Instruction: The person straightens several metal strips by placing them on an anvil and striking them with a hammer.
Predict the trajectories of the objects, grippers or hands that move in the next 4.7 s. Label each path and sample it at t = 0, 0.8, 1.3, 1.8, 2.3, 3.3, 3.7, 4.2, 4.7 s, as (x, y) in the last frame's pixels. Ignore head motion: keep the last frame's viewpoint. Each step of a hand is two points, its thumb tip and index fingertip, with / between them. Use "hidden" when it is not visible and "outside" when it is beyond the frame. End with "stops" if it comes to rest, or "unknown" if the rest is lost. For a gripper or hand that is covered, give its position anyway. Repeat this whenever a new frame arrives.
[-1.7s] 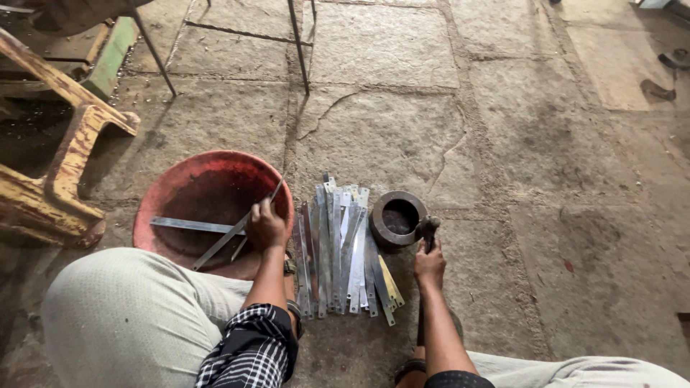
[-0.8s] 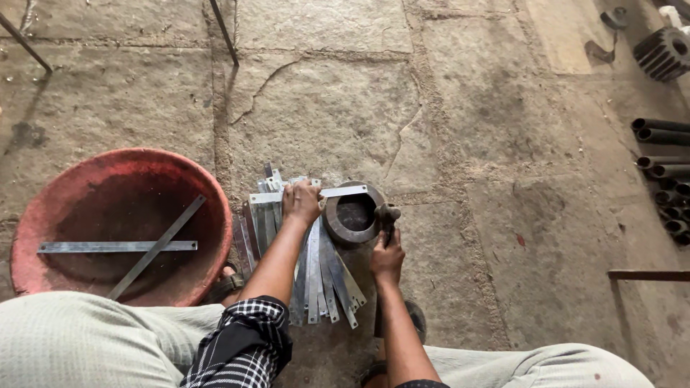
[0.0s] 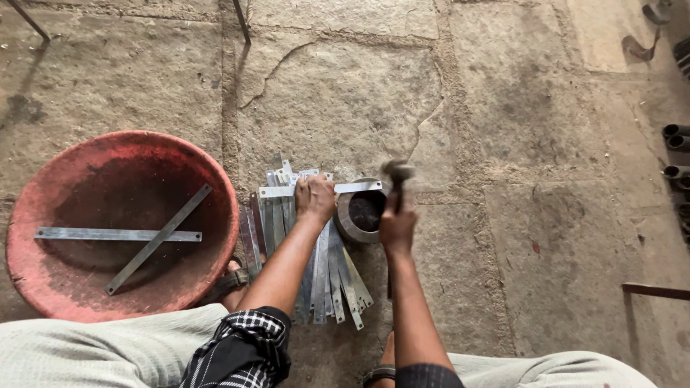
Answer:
ball-peen hammer: (396, 198) (397, 198) (415, 218) (419, 187) (400, 193) (404, 199) (409, 195) (405, 194) (398, 197)
flat metal strip: (320, 189) (322, 188) (331, 153) (320, 174) stops
left hand: (328, 192)/(330, 193) (330, 189)/(331, 191) (334, 146)/(331, 147) (322, 169)/(312, 173) (322, 169)/(311, 172) (322, 165)/(316, 171) (319, 166)/(315, 171) stops
right hand: (393, 195)/(396, 186) (393, 197)/(396, 193) (413, 207)/(414, 206) (416, 186)/(410, 183) (396, 194)/(395, 189) (401, 195)/(397, 192) (406, 192)/(400, 198) (402, 190)/(398, 189) (397, 200)/(400, 189)

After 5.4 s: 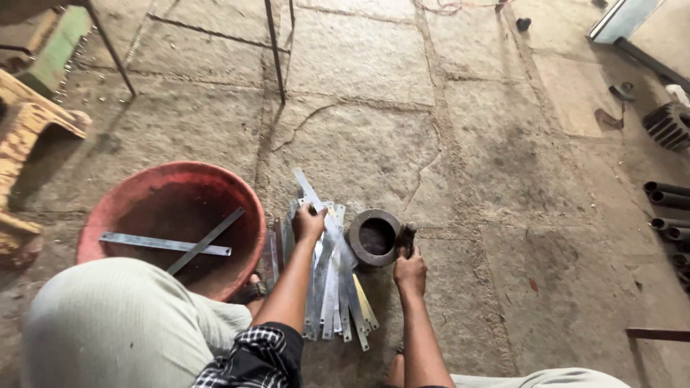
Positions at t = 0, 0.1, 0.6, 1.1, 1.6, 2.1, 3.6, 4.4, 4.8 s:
ball-peen hammer: (406, 248) (409, 251) (409, 261) (413, 271) (411, 273) (410, 272) (404, 256) (396, 225) (393, 222)
flat metal strip: (320, 211) (315, 231) (325, 263) hidden hidden hidden hidden hidden hidden
flat metal strip: (205, 241) (205, 241) (205, 241) (205, 241) (205, 241) (196, 242) (335, 218) stops
left hand: (327, 210)/(317, 211) (320, 226)/(311, 225) (320, 267)/(310, 257) (298, 223)/(296, 222) (294, 225)/(297, 222) (233, 240)/(219, 229) (361, 216)/(354, 217) stops
right hand: (404, 247)/(411, 248) (406, 250)/(412, 249) (404, 261)/(412, 258) (409, 268)/(416, 267) (406, 267)/(413, 266) (406, 267)/(411, 267) (401, 255)/(405, 254) (399, 219)/(402, 217) (395, 218)/(398, 216)

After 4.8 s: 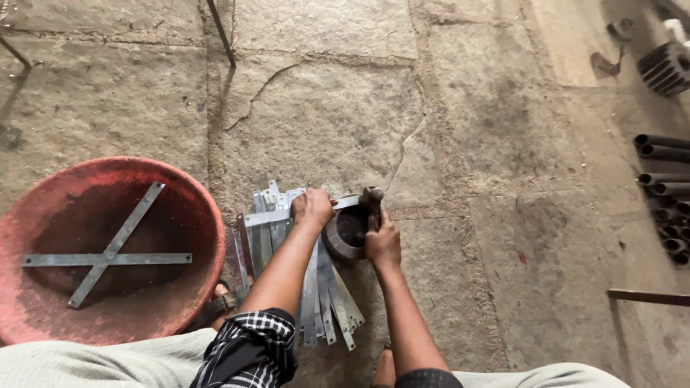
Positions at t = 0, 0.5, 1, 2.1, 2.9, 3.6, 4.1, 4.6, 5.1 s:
ball-peen hammer: (374, 216) (392, 222) (405, 225) (384, 221) (382, 225) (407, 246) (401, 251) (402, 258) (402, 228)
flat metal strip: (305, 210) (303, 214) (312, 190) (307, 194) (302, 196) hidden hidden hidden hidden
flat metal strip: (116, 245) (116, 245) (116, 245) (116, 245) (116, 245) (116, 245) (134, 276) (297, 214) (313, 207)
left hand: (336, 204)/(327, 203) (333, 203)/(322, 205) (312, 180)/(298, 180) (304, 183)/(293, 186) (298, 185)/(287, 187) (258, 208)/(254, 203) (152, 255)/(145, 247) (316, 204)/(313, 191) (328, 209)/(330, 202)
right hand: (377, 212)/(379, 208) (392, 216)/(390, 220) (402, 218)/(402, 215) (382, 217)/(384, 213) (380, 222)/(386, 219) (402, 241)/(407, 243) (399, 248)/(404, 246) (399, 253)/(409, 248) (400, 227)/(401, 225)

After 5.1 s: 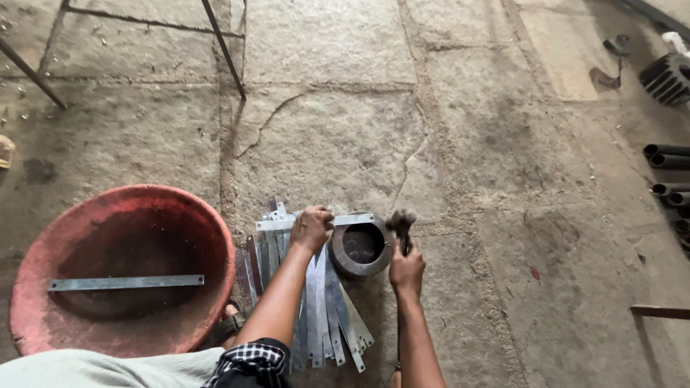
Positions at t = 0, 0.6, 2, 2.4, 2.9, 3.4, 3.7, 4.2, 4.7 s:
ball-peen hammer: (402, 239) (391, 228) (384, 230) (387, 250) (377, 257) (385, 266) (386, 259) (419, 231) (400, 231)
flat metal strip: (126, 282) (126, 282) (126, 282) (126, 282) (117, 291) (145, 255) (301, 202) (332, 229) (330, 226)
flat metal strip: (315, 222) (314, 219) (313, 234) (301, 257) (290, 325) stops
left hand: (331, 224)/(333, 217) (330, 227)/(332, 219) (331, 227)/(328, 225) (307, 243)/(309, 251) (178, 261)/(166, 271) (182, 242)/(180, 249) (294, 209)/(282, 202) (323, 235)/(317, 227) (318, 233)/(311, 228)
right hand: (400, 238)/(402, 236) (388, 227)/(391, 223) (383, 228)/(388, 221) (385, 249)/(392, 242) (372, 264)/(386, 249) (372, 262)/(386, 253) (377, 263)/(389, 255) (416, 230)/(416, 228) (399, 232)/(400, 228)

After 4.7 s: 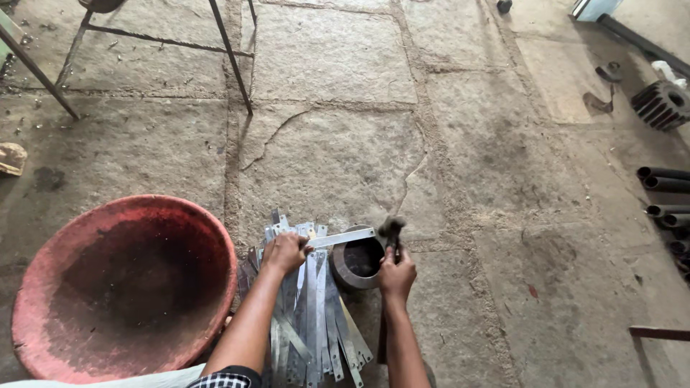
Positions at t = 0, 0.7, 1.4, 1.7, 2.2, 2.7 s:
ball-peen hammer: (390, 248) (406, 253) (395, 232) (399, 237) (389, 241) (419, 291)
flat metal strip: (323, 241) (300, 187) (322, 219) (320, 218) (321, 216) (317, 207)
left hand: (313, 248)/(307, 243) (319, 203)/(316, 207) (350, 222)/(331, 229) (348, 221)/(330, 229) (347, 220)/(329, 227) (339, 222)/(325, 219)
right hand: (389, 249)/(391, 245) (405, 250)/(408, 243) (395, 237)/(389, 238) (397, 245)/(399, 231) (388, 246)/(389, 238) (419, 267)/(418, 272)

